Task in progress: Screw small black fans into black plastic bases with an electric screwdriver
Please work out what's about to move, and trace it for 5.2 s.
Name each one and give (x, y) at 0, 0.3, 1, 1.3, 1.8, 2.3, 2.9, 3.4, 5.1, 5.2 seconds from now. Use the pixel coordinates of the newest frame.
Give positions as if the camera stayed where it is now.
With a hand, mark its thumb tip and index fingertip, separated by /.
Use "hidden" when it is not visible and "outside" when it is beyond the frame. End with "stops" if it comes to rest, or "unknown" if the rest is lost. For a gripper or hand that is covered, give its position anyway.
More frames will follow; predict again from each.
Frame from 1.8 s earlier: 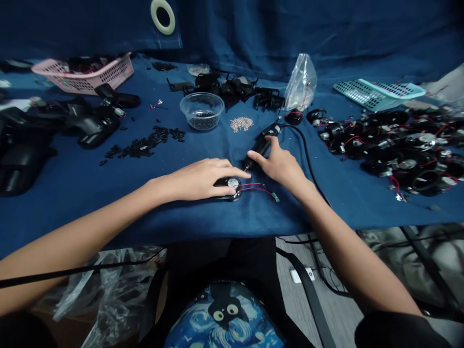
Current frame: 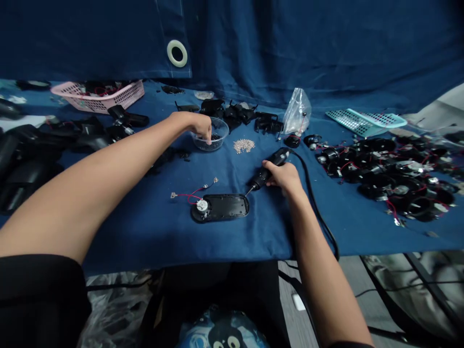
black electric screwdriver: (274, 161) (276, 159) (276, 158) (273, 159) (272, 159) (269, 159) (266, 162) (268, 163) (307, 106) (294, 112)
black oval plastic base: (220, 207) (220, 207) (220, 207) (220, 207) (220, 207) (220, 207) (220, 207) (220, 207) (237, 199) (237, 200)
small black fan with silver motor and wires: (202, 207) (202, 207) (202, 207) (202, 207) hidden hidden hidden hidden (219, 199) (220, 200)
left hand: (209, 142)/(208, 139) (212, 142)/(208, 142) (215, 159)/(219, 159) (218, 179)/(220, 182) (226, 187)/(224, 192) (223, 186)/(223, 190) (223, 184)/(223, 188) (224, 183)/(226, 187) (229, 215)/(231, 189) (229, 215)/(230, 189)

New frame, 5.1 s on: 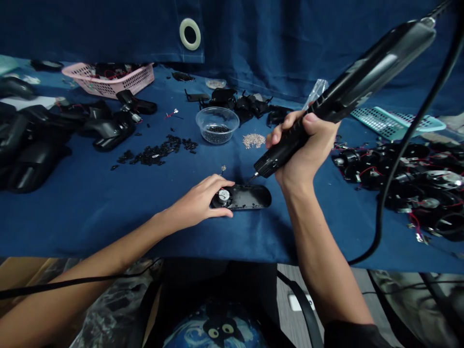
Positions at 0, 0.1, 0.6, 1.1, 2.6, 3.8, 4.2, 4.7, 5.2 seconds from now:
black electric screwdriver: (341, 97) (324, 102) (306, 110) (301, 111) (332, 134) (324, 137) (323, 137) (313, 138) (307, 137)
left hand: (233, 213)/(237, 186) (233, 213)/(236, 186) (234, 214)/(235, 186) (234, 214)/(235, 188) (230, 198)/(230, 199) (230, 200)/(229, 195) (230, 198)/(230, 199) (228, 203)/(228, 195) (228, 203)/(228, 195)
right hand: (302, 116)/(294, 120) (295, 120)/(303, 119) (270, 133)/(284, 129) (256, 141)/(278, 127) (307, 137)/(311, 139) (302, 138)/(308, 143) (304, 138)/(307, 141) (290, 142)/(295, 142) (284, 143)/(291, 142)

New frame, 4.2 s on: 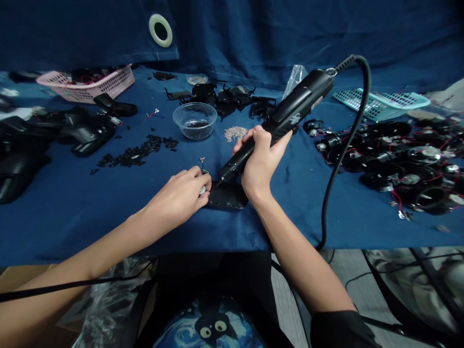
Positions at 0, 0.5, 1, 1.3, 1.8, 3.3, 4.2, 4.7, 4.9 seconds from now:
black electric screwdriver: (279, 121) (270, 123) (266, 123) (262, 124) (262, 129) (277, 135) (273, 142) (273, 143) (278, 141)
left hand: (206, 192)/(206, 192) (203, 197)/(204, 188) (204, 196)/(204, 189) (205, 195)/(205, 189) (208, 197)/(208, 188) (207, 184)/(209, 188) (212, 179)/(210, 184) stops
right hand: (260, 124)/(268, 127) (249, 129)/(258, 129) (244, 130)/(254, 129) (240, 130)/(250, 128) (248, 127)/(253, 131) (271, 126)/(270, 133) (270, 130)/(267, 139) (271, 131)/(269, 140) (275, 130)/(273, 139)

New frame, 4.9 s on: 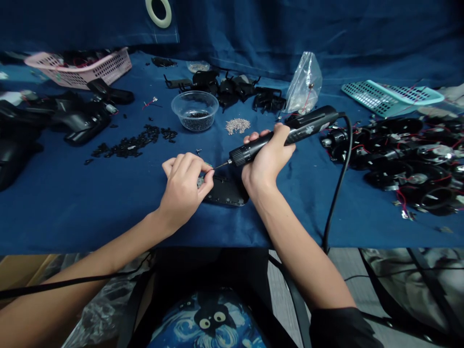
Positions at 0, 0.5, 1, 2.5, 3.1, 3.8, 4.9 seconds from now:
black electric screwdriver: (284, 133) (289, 111) (281, 107) (234, 77) (220, 80) (223, 77) (232, 82)
left hand: (210, 171)/(209, 175) (211, 201)/(211, 175) stops
right hand: (282, 121)/(279, 131) (268, 112)/(274, 115) (254, 114)/(264, 115) (208, 118)/(218, 118) (172, 125)/(191, 120) (177, 122)/(198, 121) (186, 122)/(191, 107)

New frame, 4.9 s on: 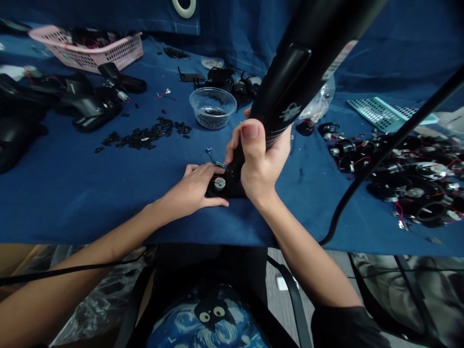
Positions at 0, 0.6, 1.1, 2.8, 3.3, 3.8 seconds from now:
black electric screwdriver: (286, 85) (364, 64) (269, 154) stops
black oval plastic base: (234, 188) (239, 188) (238, 176) hidden hidden hidden
small black fan with silver motor and wires: (220, 184) (219, 185) (214, 163) hidden hidden hidden
left hand: (230, 203)/(224, 175) (227, 204)/(228, 176) (217, 176)/(216, 149) (96, 17)/outside unknown
right hand: (248, 122)/(233, 105) (372, 41)/(307, 76) (265, 152)/(279, 161) (262, 146)/(257, 146) unknown

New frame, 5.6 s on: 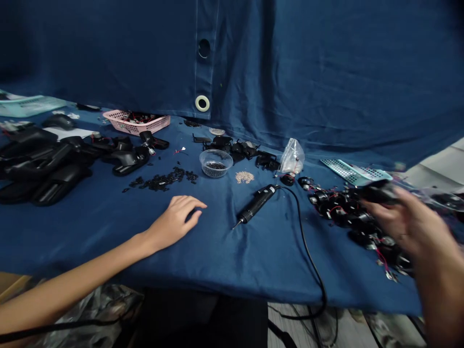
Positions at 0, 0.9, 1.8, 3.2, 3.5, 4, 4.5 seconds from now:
small black fan with silver motor and wires: hidden (243, 214) (220, 213) (216, 217) (216, 217) (216, 211) (219, 208)
black oval plastic base: hidden hidden hidden (187, 175) (168, 192) (198, 207) (207, 211)
left hand: (201, 212)/(206, 209) (239, 221)/(242, 202) (225, 226)/(225, 209) (194, 178)/(198, 162) (167, 188)/(180, 181) (201, 219)/(208, 207) (207, 222)/(211, 214)

